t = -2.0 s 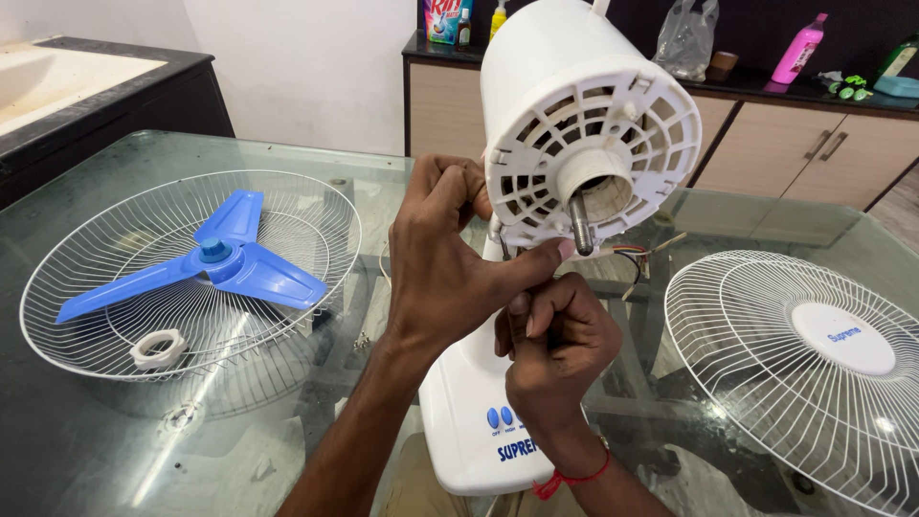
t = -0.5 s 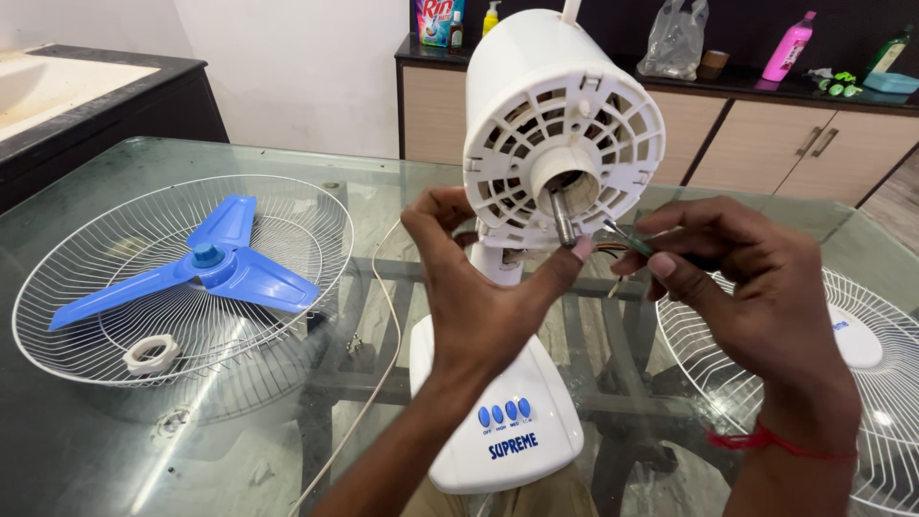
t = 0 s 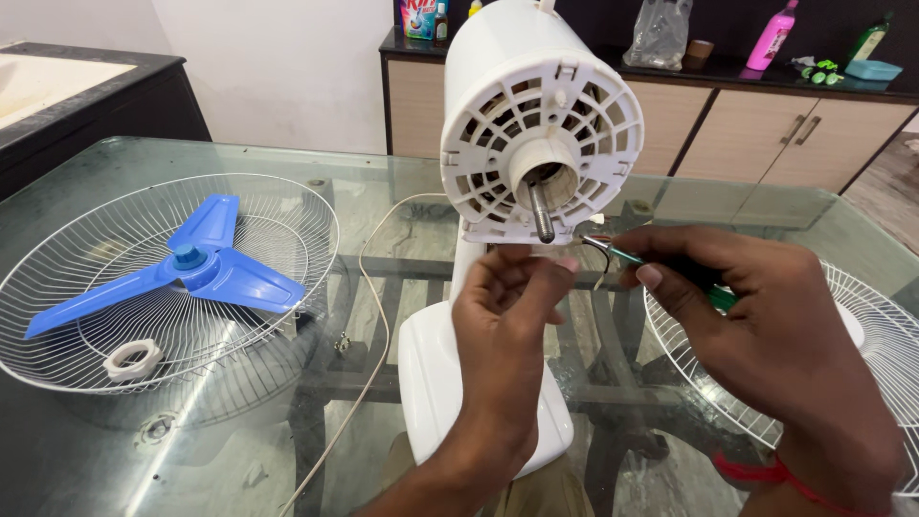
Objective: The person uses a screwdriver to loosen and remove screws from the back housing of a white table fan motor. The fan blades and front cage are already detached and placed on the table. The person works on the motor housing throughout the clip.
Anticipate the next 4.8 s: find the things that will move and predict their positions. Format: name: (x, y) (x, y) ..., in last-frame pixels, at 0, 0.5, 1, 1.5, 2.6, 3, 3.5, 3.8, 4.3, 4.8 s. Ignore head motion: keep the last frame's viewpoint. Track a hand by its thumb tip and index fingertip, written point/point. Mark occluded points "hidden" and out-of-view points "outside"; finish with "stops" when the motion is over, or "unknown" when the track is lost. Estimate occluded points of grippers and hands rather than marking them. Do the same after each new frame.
green-handled screwdriver: (655, 270) (634, 268) (610, 312) (567, 270) (549, 284) (569, 318) (564, 320) (557, 313) (558, 270) hidden
left hand: (561, 262)/(544, 254) (574, 259)/(590, 253) (591, 261)/(606, 264) (549, 280)/(571, 285) (546, 302)/(541, 315) (579, 296)/(565, 315) (577, 284)/(572, 310) (569, 291)/(562, 301) (547, 285)/(550, 277) (537, 291)/(550, 276)
right hand: (643, 276)/(625, 241) (628, 272)/(632, 251) (634, 279)/(640, 261) (585, 244)/(587, 217) (582, 250)/(585, 227) (577, 255)/(584, 228) (575, 249)/(583, 229) (574, 245)/(580, 222) (576, 239)/(579, 215) (549, 240)/(569, 220)

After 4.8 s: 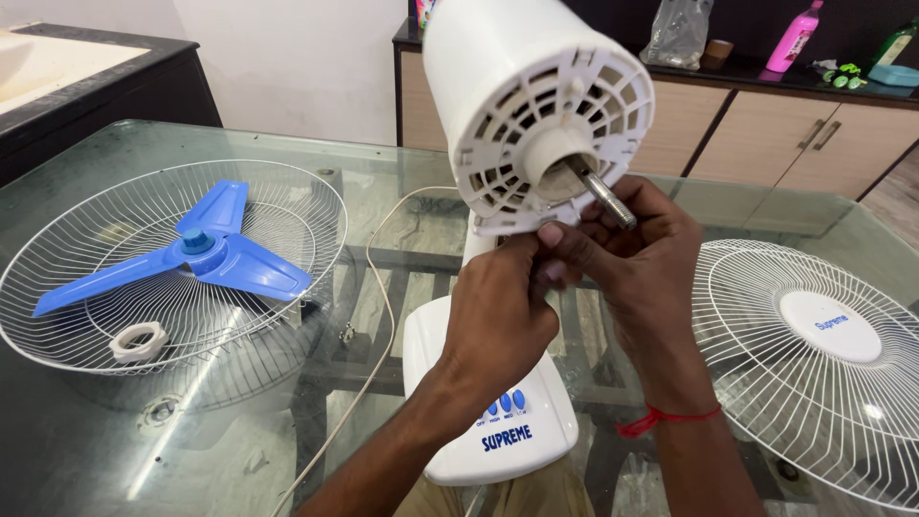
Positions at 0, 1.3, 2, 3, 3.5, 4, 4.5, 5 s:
green-handled screwdriver: hidden (572, 302) (548, 306) (555, 307) (552, 304) (552, 292) (552, 300) (551, 300)
left hand: (538, 278)/(552, 264) (578, 263)/(584, 278) (565, 257)/(569, 262) (560, 255)/(572, 269) (561, 259)/(572, 266) (560, 259)/(568, 256) stops
right hand: (552, 226)/(573, 206) (582, 223)/(584, 194) (571, 227)/(579, 193) (574, 228)/(578, 196) (571, 230)/(576, 197) (582, 223)/(577, 191) (531, 214)/(562, 186) (510, 212)/(546, 158)

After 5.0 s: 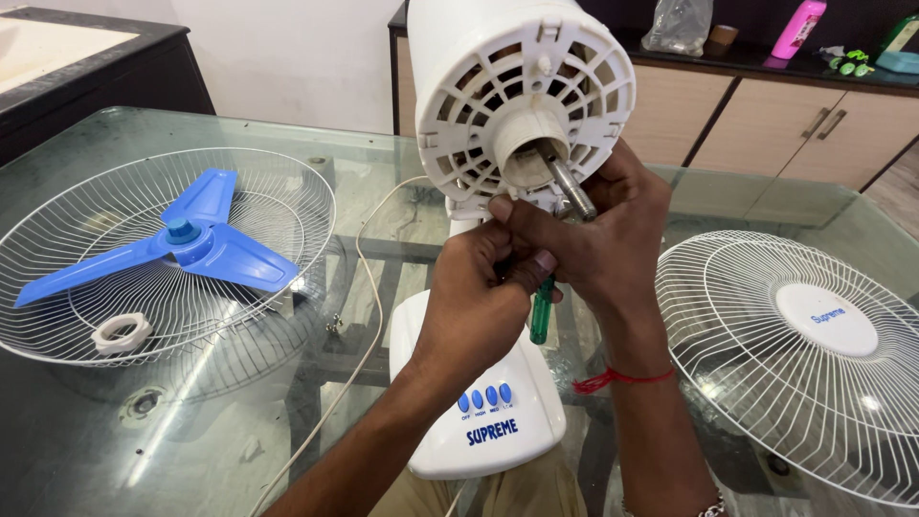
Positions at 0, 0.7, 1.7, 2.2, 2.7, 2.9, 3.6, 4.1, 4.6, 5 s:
green-handled screwdriver: (543, 293) (543, 292) (541, 303) (538, 297) (535, 289) (535, 290) (538, 301) (529, 299) (520, 287) (517, 283)
white table fan body with motor housing: (521, 98) (521, 96) (520, 95) (522, 95) (520, 98) (522, 99) (528, 100) (533, 105) (538, 90) (539, 97)
left hand: (548, 257)/(556, 254) (547, 257)/(557, 251) (532, 277)/(523, 261) (528, 272)/(528, 233) (521, 273)/(386, 175) (514, 263)/(397, 130) (518, 264)/(408, 125) (508, 249)/(418, 114) (504, 245)/(419, 107) (537, 254)/(426, 88)
right hand: (499, 203)/(537, 147) (499, 203)/(537, 145) (489, 216)/(527, 152) (490, 199)/(545, 150) (489, 195)/(596, 128) (487, 194)/(601, 123) (489, 196)/(593, 150) (489, 196)/(578, 135) (499, 198)/(593, 199) (575, 208)/(664, 154)

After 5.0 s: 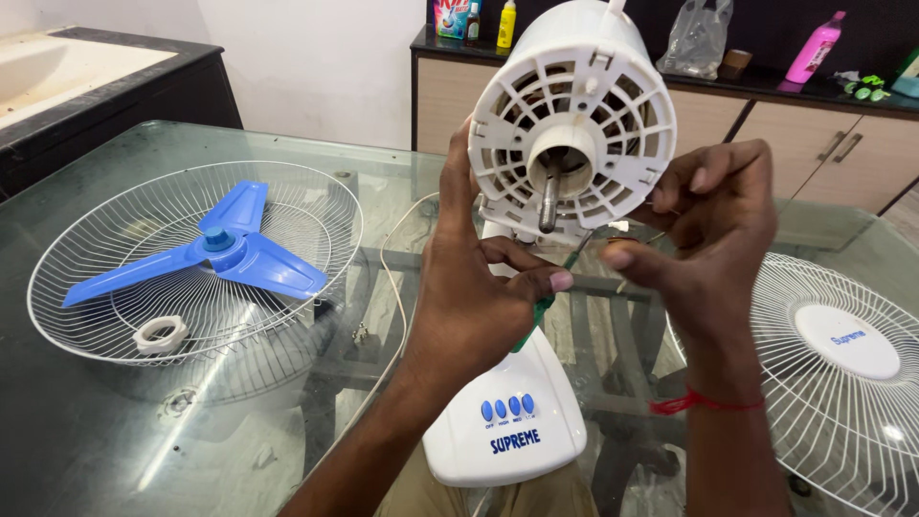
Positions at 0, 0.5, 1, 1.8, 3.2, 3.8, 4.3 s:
green-handled screwdriver: (547, 299) (557, 303) (569, 311) (721, 251) (612, 286) (611, 277) (612, 266)
left hand: (566, 271)/(466, 113) (578, 284)/(471, 123) (593, 280)/(469, 125) (573, 254)/(434, 133) (643, 316)/(619, 252) (628, 304)/(622, 252) (632, 282)/(622, 260)
right hand: (605, 228)/(692, 178) (630, 243)/(637, 249) (598, 264)/(585, 264) (676, 241)/(677, 197) (631, 232)/(672, 220) (653, 197)/(679, 140) (656, 213)/(665, 140)

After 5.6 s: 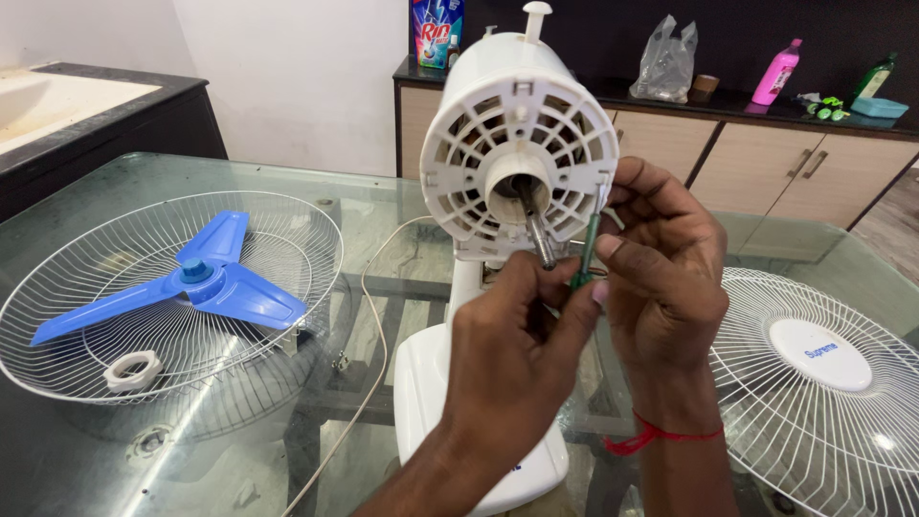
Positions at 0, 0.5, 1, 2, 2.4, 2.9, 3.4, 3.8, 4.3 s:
green-handled screwdriver: (583, 273) (574, 265) (600, 289) (579, 275) (578, 273) (577, 287) (582, 279) (583, 282) (590, 291)
left hand: (601, 288)/(572, 291) (591, 281)/(568, 270) (611, 295)/(604, 289) (598, 279)/(581, 286) (598, 283)/(579, 292) (599, 293)/(577, 310) (599, 282)/(580, 307) (604, 276)/(587, 298) (609, 287)/(594, 302)
right hand: (612, 243)/(601, 169) (595, 239)/(607, 174) (591, 231)/(605, 165) (609, 239)/(609, 151) (597, 215)/(609, 160) (595, 213)/(610, 156) (597, 214)/(612, 166) (592, 218)/(608, 169) (587, 216)/(606, 164)

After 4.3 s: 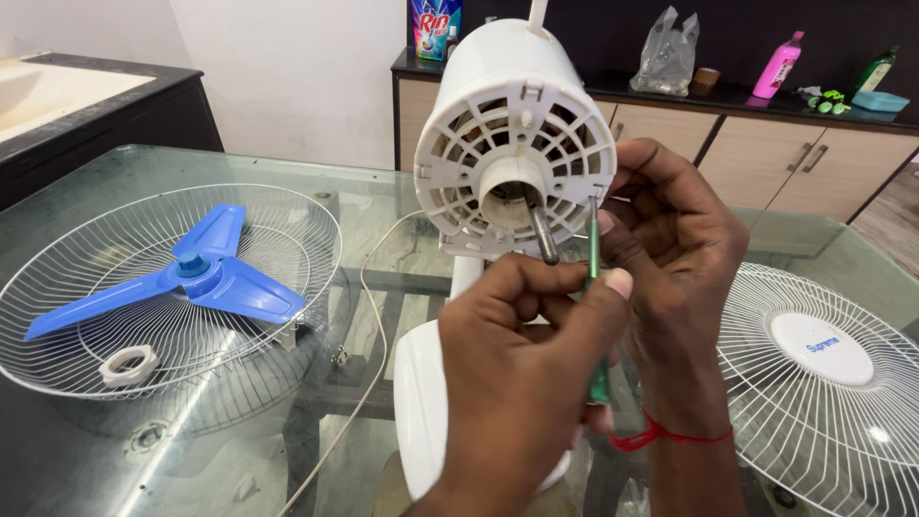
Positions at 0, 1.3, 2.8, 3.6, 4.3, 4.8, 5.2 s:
green-handled screwdriver: (595, 284) (579, 280) (568, 263) (570, 269) (565, 273) (567, 277) (571, 269)
left hand: (615, 281)/(598, 296) (597, 301)/(581, 290) (572, 283)/(556, 282) (573, 290)/(552, 284) (571, 292)/(548, 286) (568, 285)/(564, 270) (575, 278)/(563, 274)
right hand: (592, 207)/(612, 153) (587, 229)/(609, 160) (552, 191)/(594, 164) (546, 193)/(588, 172) (547, 192)/(595, 167) (545, 186)/(613, 131) (539, 189)/(603, 135)

